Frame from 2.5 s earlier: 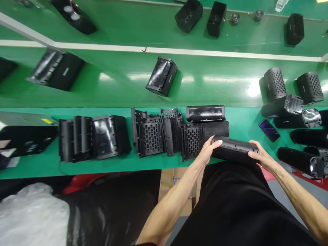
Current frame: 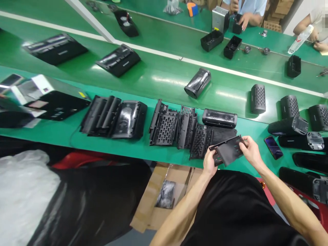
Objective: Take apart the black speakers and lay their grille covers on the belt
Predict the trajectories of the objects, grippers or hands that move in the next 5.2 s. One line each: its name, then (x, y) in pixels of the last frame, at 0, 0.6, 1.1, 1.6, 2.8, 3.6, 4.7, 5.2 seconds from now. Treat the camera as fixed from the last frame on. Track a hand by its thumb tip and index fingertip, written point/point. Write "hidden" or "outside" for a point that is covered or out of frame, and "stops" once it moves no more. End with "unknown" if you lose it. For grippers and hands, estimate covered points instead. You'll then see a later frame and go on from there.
black speaker: (288, 126) (288, 126) (288, 126) (288, 126) (288, 126) (288, 126) (284, 134) (265, 132)
black perforated grille cover: (225, 150) (234, 153) (233, 152) (234, 152) (233, 150) (229, 155) (218, 135) (233, 136)
black mesh cloth sheet: (230, 151) (235, 153) (235, 151) (237, 150) (236, 147) (233, 152) (219, 134) (229, 138)
left hand: (216, 149)/(216, 147) (223, 149)/(220, 145) (222, 146)/(220, 142) (222, 151)/(222, 141) (219, 146)/(221, 138) (231, 141)/(233, 147) (212, 125)/(229, 129) (221, 134)/(239, 130)
right hand: (238, 142)/(240, 141) (246, 145)/(246, 146) (246, 148)/(248, 151) (248, 151)/(250, 151) (250, 147)/(249, 149) (262, 138)/(263, 132) (305, 159)/(272, 141) (267, 148)/(274, 124)

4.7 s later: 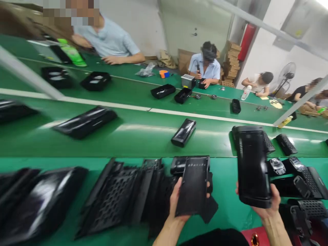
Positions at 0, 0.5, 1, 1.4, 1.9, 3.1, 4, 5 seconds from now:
black speaker: (252, 166) (237, 169) (212, 178) (211, 172) (218, 173) (225, 207) (226, 204) (226, 201)
black perforated grille cover: (193, 186) (208, 183) hidden hidden hidden hidden hidden hidden
black mesh cloth sheet: (193, 186) (208, 183) hidden hidden hidden hidden hidden hidden
left hand: (186, 177)/(205, 176) (195, 185)/(215, 174) (203, 186)/(212, 168) (205, 178)/(209, 163) (198, 174)/(195, 148) (207, 222)/(203, 189) (207, 225)/(202, 200) (207, 214)/(202, 200)
right hand: (274, 186)/(247, 175) (241, 186)/(244, 159) (221, 190)/(226, 155) (221, 188)/(226, 153) (229, 190)/(240, 165) (242, 230)/(242, 192) (240, 226)/(239, 205) (237, 216)/(239, 201)

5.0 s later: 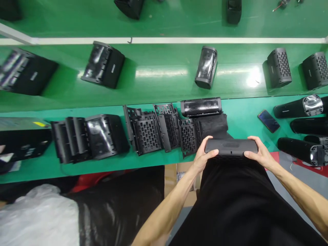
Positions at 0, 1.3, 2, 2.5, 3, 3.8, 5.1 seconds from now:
black speaker: (231, 148) (257, 78) stops
black speaker: (206, 67) (206, 67) (206, 67) (206, 67) (206, 67) (206, 67) (231, 73)
black perforated grille cover: (189, 137) (186, 142) (216, 142) (226, 138) (229, 137) (226, 134) (189, 122)
black mesh cloth sheet: (213, 126) (213, 126) (229, 144) (228, 138) (229, 138) (227, 135) (195, 126)
left hand: (216, 149)/(213, 136) (180, 160)/(180, 159) (206, 138)/(207, 138) (206, 133)/(213, 128) unknown
right hand: (245, 151)/(247, 138) (233, 128)/(239, 127) (230, 151)/(228, 151) (237, 132)/(236, 128) (242, 129)/(244, 128) (240, 128)/(243, 130) (218, 66)/(223, 67)

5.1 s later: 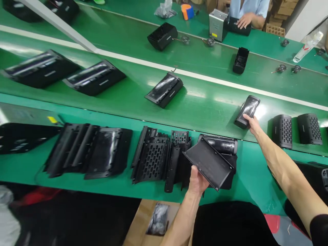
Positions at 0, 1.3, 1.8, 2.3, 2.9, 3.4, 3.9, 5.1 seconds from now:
black speaker: (248, 112) (234, 219) (236, 194) (258, 216) (280, 222) (257, 225) (261, 237) (254, 203)
left hand: (194, 165)/(208, 155) (224, 195)/(243, 169) (229, 178)/(229, 154) (233, 185)/(228, 144) (233, 179)/(241, 167) (242, 216)/(238, 170) (228, 225)/(226, 188) (228, 209)/(222, 181)
right hand: (243, 112)/(246, 112) (242, 194)/(249, 157) (243, 198)/(266, 166) (259, 208)/(266, 176) (265, 211)/(276, 175) (251, 219)/(251, 175) (268, 237)/(264, 197) (265, 225)/(262, 189)

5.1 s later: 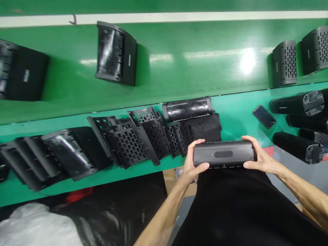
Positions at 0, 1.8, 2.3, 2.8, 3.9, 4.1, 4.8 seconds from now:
black speaker: (223, 154) (227, 147) (245, 60) (256, 59) stops
black perforated grille cover: (183, 137) (183, 137) (183, 137) (185, 148) (203, 151) (207, 152) (217, 147)
black mesh cloth sheet: (205, 128) (205, 128) (205, 128) (205, 128) (200, 169) (208, 149) (218, 147)
left hand: (208, 163)/(201, 143) (211, 154)/(207, 137) (183, 156)/(187, 165) (183, 155)/(183, 160) unknown
right hand: (243, 164)/(242, 137) (240, 153)/(242, 131) (257, 70)/(247, 71) (222, 121)/(230, 123) (210, 165)/(219, 161) (218, 150)/(228, 149) (233, 140)/(239, 137)

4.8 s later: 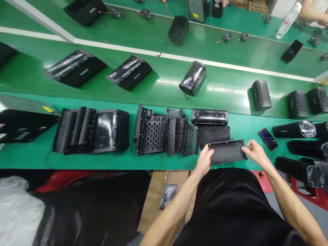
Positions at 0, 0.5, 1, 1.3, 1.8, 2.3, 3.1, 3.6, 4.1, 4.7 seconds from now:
black speaker: (294, 130) (294, 130) (294, 130) (294, 130) (294, 130) (294, 130) (294, 130) (294, 124) (268, 148) (262, 157)
black perforated grille cover: (228, 152) (231, 151) (232, 152) (232, 152) (232, 152) (232, 150) (235, 153) (223, 139) (223, 138) (221, 141)
black mesh cloth sheet: (228, 152) (232, 152) (232, 152) (232, 153) (232, 152) (232, 151) (235, 153) (223, 139) (223, 138) (220, 142)
left hand: (216, 149)/(216, 144) (218, 149)/(220, 141) (218, 146)/(220, 142) (220, 145)/(220, 142) (219, 144)/(220, 142) (219, 144)/(219, 141) (234, 138)/(242, 155) (217, 126)/(235, 134) (211, 127)/(233, 131) (208, 135)/(229, 133)
right hand: (242, 148)/(247, 149) (245, 145)/(246, 148) (247, 146)/(246, 150) (246, 147)/(245, 150) (246, 147)/(246, 150) (247, 148)/(247, 149) (273, 139)/(277, 137) (293, 125)/(302, 124) (285, 143)/(248, 141) (275, 154)/(257, 143)

